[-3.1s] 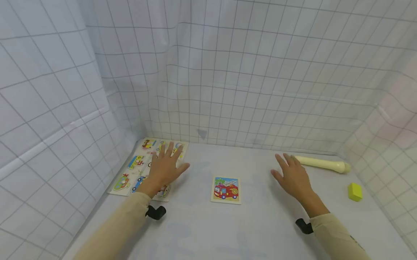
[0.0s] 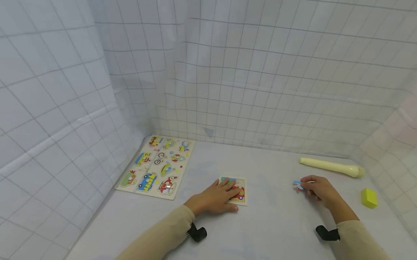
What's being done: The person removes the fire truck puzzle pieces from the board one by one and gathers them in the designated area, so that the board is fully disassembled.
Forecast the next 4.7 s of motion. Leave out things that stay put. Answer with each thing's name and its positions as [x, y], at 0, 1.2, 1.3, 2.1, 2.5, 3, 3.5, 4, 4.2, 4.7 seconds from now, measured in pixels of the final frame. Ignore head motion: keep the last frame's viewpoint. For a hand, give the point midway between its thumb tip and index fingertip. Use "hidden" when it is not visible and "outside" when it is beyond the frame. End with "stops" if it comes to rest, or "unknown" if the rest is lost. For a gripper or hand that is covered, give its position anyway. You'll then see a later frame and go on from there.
red and yellow hose reel puzzle piece: [242, 191] [242, 191] [242, 191] [241, 192] [240, 191] [262, 190] [302, 195] [303, 198] stops
right hand: [291, 183] [243, 189] [238, 189] [235, 188] [235, 187] [257, 185] [297, 191] [298, 195] [298, 194] [291, 184]

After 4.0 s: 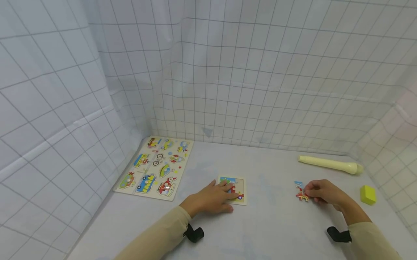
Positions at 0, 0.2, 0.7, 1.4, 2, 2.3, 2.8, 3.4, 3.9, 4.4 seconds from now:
rear wheel corner puzzle piece: [240, 198] [240, 198] [240, 198] [240, 198] [240, 197] [240, 197] [240, 197] [268, 202] [307, 210] [308, 211]
right hand: [297, 192] [297, 192] [289, 182] [238, 190] [234, 195] [234, 194] [234, 192] [262, 197] [300, 206] [302, 206]

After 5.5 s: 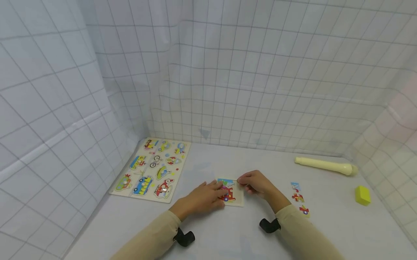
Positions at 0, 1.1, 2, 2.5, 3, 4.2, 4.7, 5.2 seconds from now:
blue and green sky puzzle piece: [229, 183] [228, 182] [230, 182] [249, 179] [280, 181] stops
right hand: [231, 181] [226, 181] [227, 186] [249, 181] [279, 183] [225, 188] [225, 187] [226, 185]

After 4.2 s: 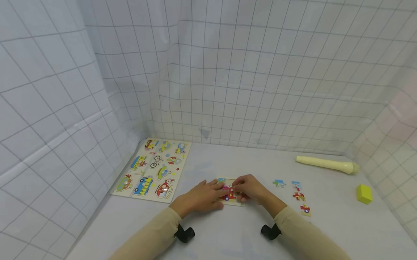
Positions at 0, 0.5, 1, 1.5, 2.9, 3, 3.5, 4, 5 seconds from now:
red truck window center puzzle piece: [231, 191] [230, 190] [230, 188] [260, 186] hidden hidden [281, 194] stops
left hand: [220, 199] [220, 201] [219, 203] [219, 203] [219, 201] [218, 199] [218, 189] stops
right hand: [225, 187] [225, 187] [226, 184] [256, 183] [258, 186] [251, 188] [227, 194] [225, 196] [225, 198]

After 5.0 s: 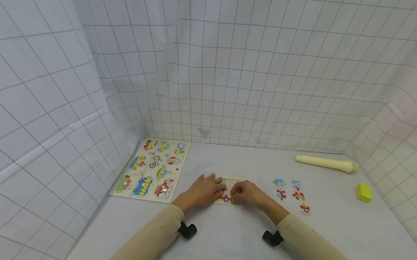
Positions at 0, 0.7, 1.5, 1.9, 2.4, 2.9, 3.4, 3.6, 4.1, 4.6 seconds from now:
front wheel edge puzzle piece: [227, 199] [227, 199] [275, 198] [286, 205] stops
right hand: [224, 198] [225, 201] [270, 200] [280, 206] [274, 199] [236, 187] [218, 185] stops

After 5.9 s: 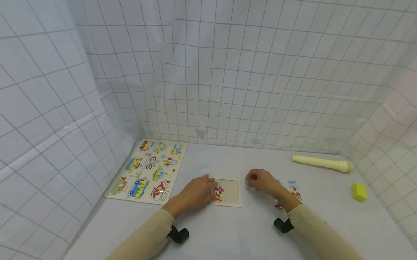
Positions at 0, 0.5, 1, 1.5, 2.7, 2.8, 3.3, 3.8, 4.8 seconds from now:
truck face puzzle piece with pink tab: [218, 191] [218, 191] [218, 190] [218, 190] [264, 191] stops
right hand: [240, 183] [215, 189] [215, 188] [215, 186] [259, 186] [258, 187] [252, 183] [217, 194] [211, 192]

